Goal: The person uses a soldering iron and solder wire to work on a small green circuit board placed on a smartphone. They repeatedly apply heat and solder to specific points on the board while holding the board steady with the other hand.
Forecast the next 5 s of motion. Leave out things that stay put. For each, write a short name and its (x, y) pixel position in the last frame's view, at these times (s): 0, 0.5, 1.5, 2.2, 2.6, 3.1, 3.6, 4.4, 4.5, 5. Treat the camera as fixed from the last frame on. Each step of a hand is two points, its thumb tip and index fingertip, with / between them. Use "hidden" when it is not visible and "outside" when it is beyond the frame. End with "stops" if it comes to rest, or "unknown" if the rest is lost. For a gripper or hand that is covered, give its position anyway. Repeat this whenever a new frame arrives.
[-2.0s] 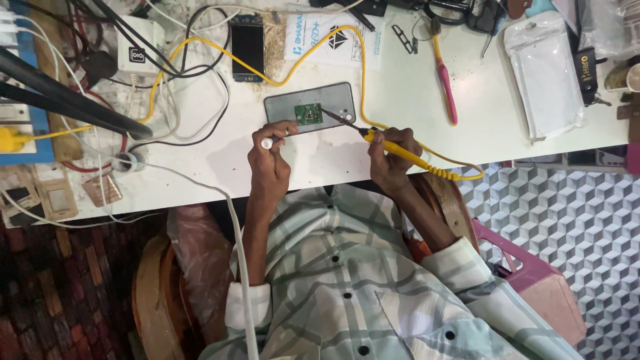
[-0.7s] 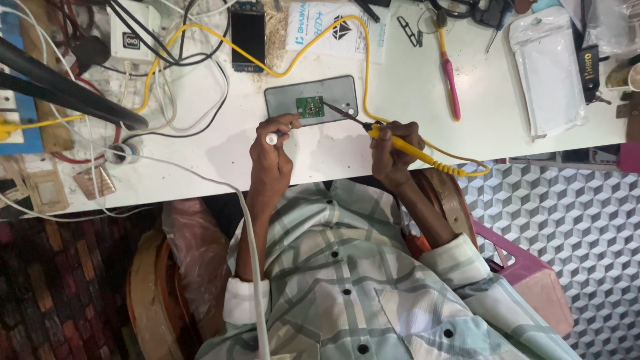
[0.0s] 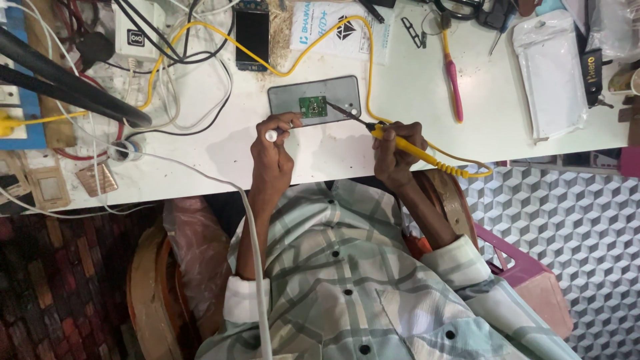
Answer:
yellow soldering iron: (405, 145) (412, 142) (408, 142) (408, 145) (405, 145) (407, 141) (406, 148) (401, 152) (399, 153) (417, 151)
right hand: (388, 127)/(391, 132) (402, 130)/(399, 128) (395, 124)/(395, 129) (393, 127)/(395, 135) (393, 130)/(395, 135) (392, 132)/(393, 135) (392, 133)/(392, 135) (387, 138)/(387, 139) (384, 137)/(385, 138) (407, 139)/(409, 135)

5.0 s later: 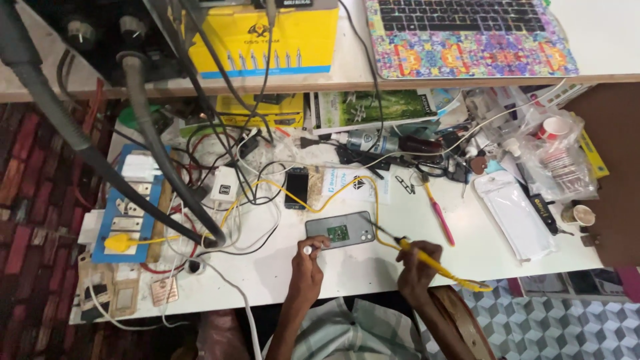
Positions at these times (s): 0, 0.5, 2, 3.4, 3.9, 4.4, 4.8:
yellow soldering iron: (422, 256) (416, 265) (415, 256) (416, 247) (422, 248) (419, 240) (415, 236)
white solder wire tube: (308, 250) (309, 251) (314, 264) (307, 261) (304, 257) (315, 255) (314, 250)
right hand: (413, 247)/(413, 244) (403, 248)/(402, 244) (405, 244)/(408, 242) (411, 239)/(406, 237) (412, 244)/(411, 242) (413, 234)/(405, 234) (409, 230)/(404, 233)

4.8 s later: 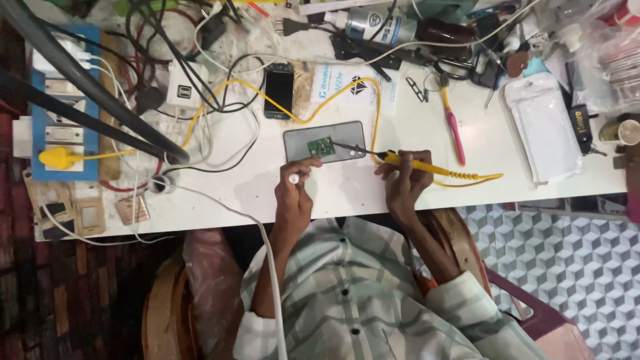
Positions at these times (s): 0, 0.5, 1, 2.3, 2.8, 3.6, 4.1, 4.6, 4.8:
yellow soldering iron: (416, 165) (417, 169) (418, 173) (407, 182) (407, 181) (409, 180) (408, 181) (406, 185) (404, 186)
white solder wire tube: (294, 179) (281, 169) (295, 173) (285, 173) (287, 173) (290, 177) (294, 185) (285, 180) (279, 183)
left hand: (300, 185)/(307, 172) (289, 168)/(295, 164) (297, 176)/(305, 163) (293, 175)/(299, 168) (296, 174)/(301, 169) (297, 180)/(304, 172) (299, 178)/(307, 172) (295, 180)/(304, 172) (291, 178)/(302, 174)
right hand: (409, 158)/(403, 160) (413, 159)/(405, 162) (416, 162)/(408, 162) (398, 170)/(393, 174) (402, 169)/(396, 174) (401, 172)/(394, 175) (400, 169)/(393, 172) (401, 176)/(394, 178) (397, 177)/(396, 178)

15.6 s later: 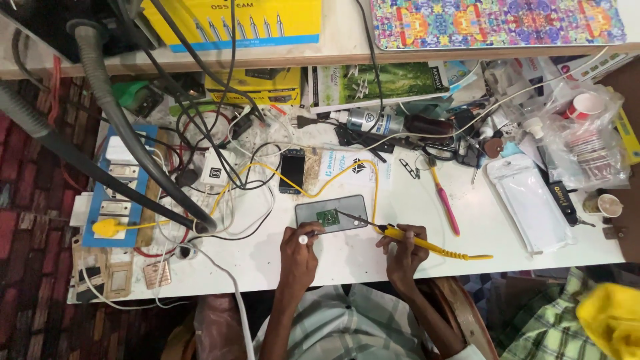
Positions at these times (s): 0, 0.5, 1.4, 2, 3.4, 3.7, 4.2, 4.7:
yellow soldering iron: (411, 240) (425, 232) (425, 235) (421, 236) (409, 242) (407, 243) (402, 217) (429, 231)
right hand: (409, 230)/(398, 229) (421, 222)/(413, 224) (420, 228)/(417, 231) (414, 224)/(411, 228) (400, 228)/(401, 240) (397, 230)/(400, 243) (390, 205)/(395, 221) (420, 218)/(418, 224)

